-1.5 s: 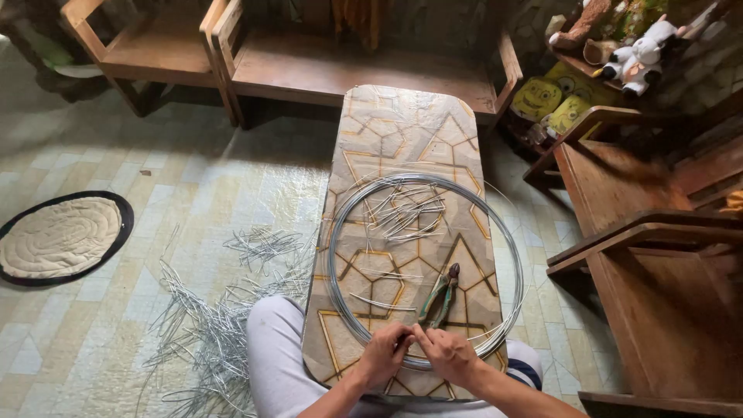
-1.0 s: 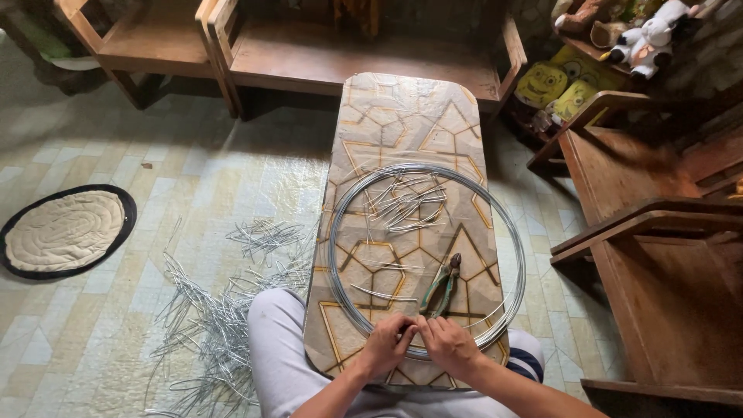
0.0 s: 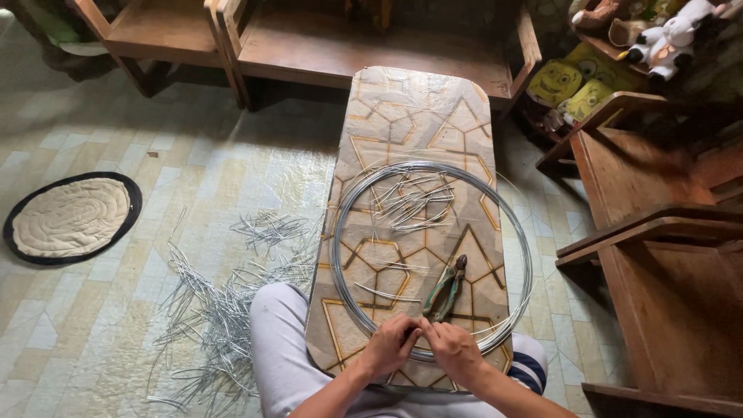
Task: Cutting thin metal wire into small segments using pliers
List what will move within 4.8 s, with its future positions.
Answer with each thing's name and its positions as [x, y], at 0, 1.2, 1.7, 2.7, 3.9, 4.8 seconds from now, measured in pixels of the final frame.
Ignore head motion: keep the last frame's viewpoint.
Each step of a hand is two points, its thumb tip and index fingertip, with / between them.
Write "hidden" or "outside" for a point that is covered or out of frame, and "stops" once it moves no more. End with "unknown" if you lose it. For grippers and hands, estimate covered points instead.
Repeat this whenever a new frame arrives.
short silver wire piece: hidden [426, 335] [427, 334] [428, 333] [428, 337] [447, 321]
right hand: [433, 335]/[422, 318] [433, 339]/[440, 336] [439, 344]/[441, 339] [444, 340]/[439, 340] [446, 339]/[441, 342] [447, 322]/[455, 317]

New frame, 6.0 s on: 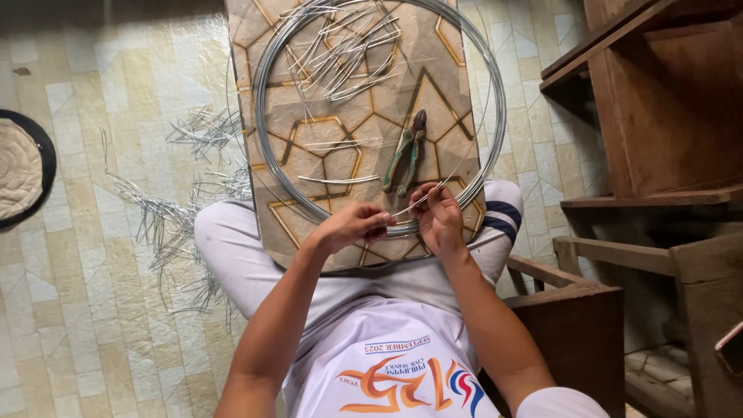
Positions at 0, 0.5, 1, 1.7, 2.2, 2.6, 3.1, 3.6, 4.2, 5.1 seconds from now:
green-handled pliers: [409, 150] [409, 150] [409, 150] [409, 150] [409, 150] [409, 150] [409, 150] [409, 150] [412, 152] [448, 250]
short silver wire piece: [418, 202] [417, 203] [414, 207] [412, 212] [411, 213] [408, 210] [411, 205] [402, 211] [394, 214] [393, 214]
left hand: [390, 216]/[391, 225] [387, 218]/[386, 224] [386, 227]/[385, 227] [387, 231]/[382, 240] [388, 232]/[381, 240] [380, 232]/[373, 234] [402, 218]/[399, 216] [392, 222]/[391, 214] [389, 223]/[384, 222] [387, 217]/[387, 215]
right hand: [433, 188]/[425, 186] [431, 186]/[420, 187] [427, 187]/[418, 194] [427, 191]/[421, 197] [426, 190]/[420, 197] [426, 190]/[421, 197] [421, 194]/[412, 196] [411, 194]/[425, 206] [404, 161]/[410, 170] [433, 271]/[428, 254]

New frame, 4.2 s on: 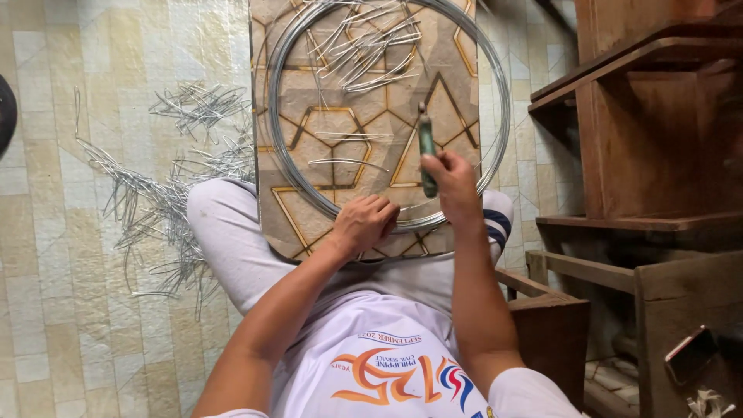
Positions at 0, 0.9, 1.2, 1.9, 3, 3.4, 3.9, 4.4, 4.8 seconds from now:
green-handled pliers: [426, 149] [447, 247] [451, 238] [473, 193] [449, 214] [444, 230] [438, 226] [433, 228] [431, 226]
short silver wire piece: [401, 208] [408, 203] [412, 205] [414, 213] [402, 216] [396, 205] [389, 200] stops
right hand: [422, 156]/[426, 165] [435, 266]/[430, 250] [435, 249]/[440, 254] [465, 191]/[458, 187] [438, 209]/[432, 205] [434, 242]/[445, 246] [429, 237]/[437, 239] [426, 238]/[433, 234] [424, 238]/[430, 238]

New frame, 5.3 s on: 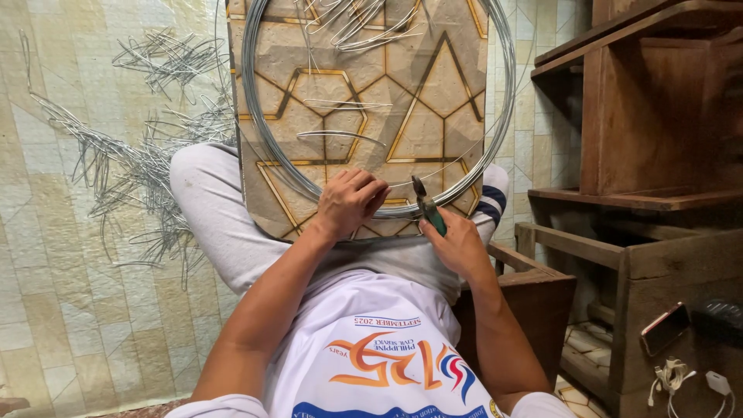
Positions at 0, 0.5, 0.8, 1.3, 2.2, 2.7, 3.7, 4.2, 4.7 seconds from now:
coil of silver wire: [378, 88] [379, 87] [379, 87] [382, 88] [391, 89] [387, 85] [387, 80] [392, 87] [419, 83]
green-handled pliers: [428, 207] [429, 207] [431, 209] [431, 213] [433, 218] [470, 215] [421, 104] stops
short silver wire piece: [389, 187] [389, 186] [392, 189] [397, 193] [368, 189] [368, 189] [368, 189] hidden hidden
left hand: [387, 185]/[387, 187] [386, 185]/[385, 187] [386, 188]/[388, 189] [388, 193]/[391, 191] [441, 192]/[436, 191] [417, 187]/[412, 185] [417, 215]/[416, 205] [418, 222]/[409, 216] [344, 187]/[345, 185]
right hand: [420, 221]/[426, 217] [423, 233]/[431, 211] [422, 230]/[430, 210] [412, 234]/[432, 229] [424, 223]/[437, 227] [455, 229]/[470, 218] [507, 115]/[493, 128] [524, 101]/[509, 102] [502, 181]/[486, 179]

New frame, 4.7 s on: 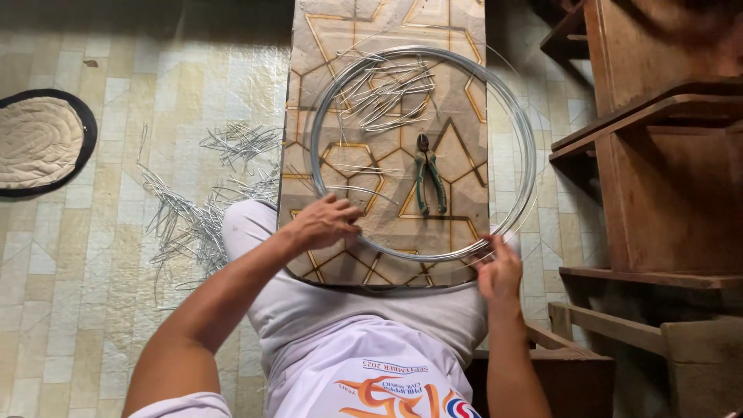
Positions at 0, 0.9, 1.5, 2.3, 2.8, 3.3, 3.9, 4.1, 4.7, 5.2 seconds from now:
small bunch of cut wire segments: [361, 178] [361, 178] [378, 183] [363, 167] [364, 167] [364, 167] [369, 176] stops
left hand: [357, 233]/[358, 232] [321, 170]/[332, 165] [374, 194]/[375, 192] [346, 152]/[354, 139] [333, 159]/[348, 156] [338, 163]/[339, 159] [344, 177]/[341, 175] [345, 175]/[337, 170] [344, 172]/[337, 169] [337, 175]/[336, 173]
right hand: [503, 238]/[489, 237] [442, 240]/[430, 246] stops

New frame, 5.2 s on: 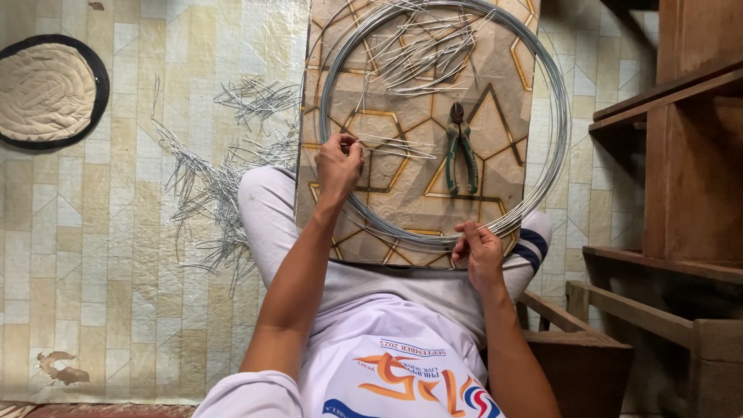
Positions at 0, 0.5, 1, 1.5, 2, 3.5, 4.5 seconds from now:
small bunch of cut wire segments: [394, 147] [394, 146] [404, 148] [403, 135] [413, 95] stops
left hand: [359, 147]/[358, 143] [359, 147]/[356, 139] [366, 145]/[364, 134] [375, 146]/[370, 145] [365, 138]/[360, 142] [332, 166]/[357, 154] [319, 160]/[344, 152]
right hand: [470, 222]/[459, 228] [470, 222]/[459, 227] [469, 221]/[458, 227] [469, 222]/[456, 227] [470, 221]/[458, 228] [485, 209]/[470, 207] [483, 210]/[467, 207]

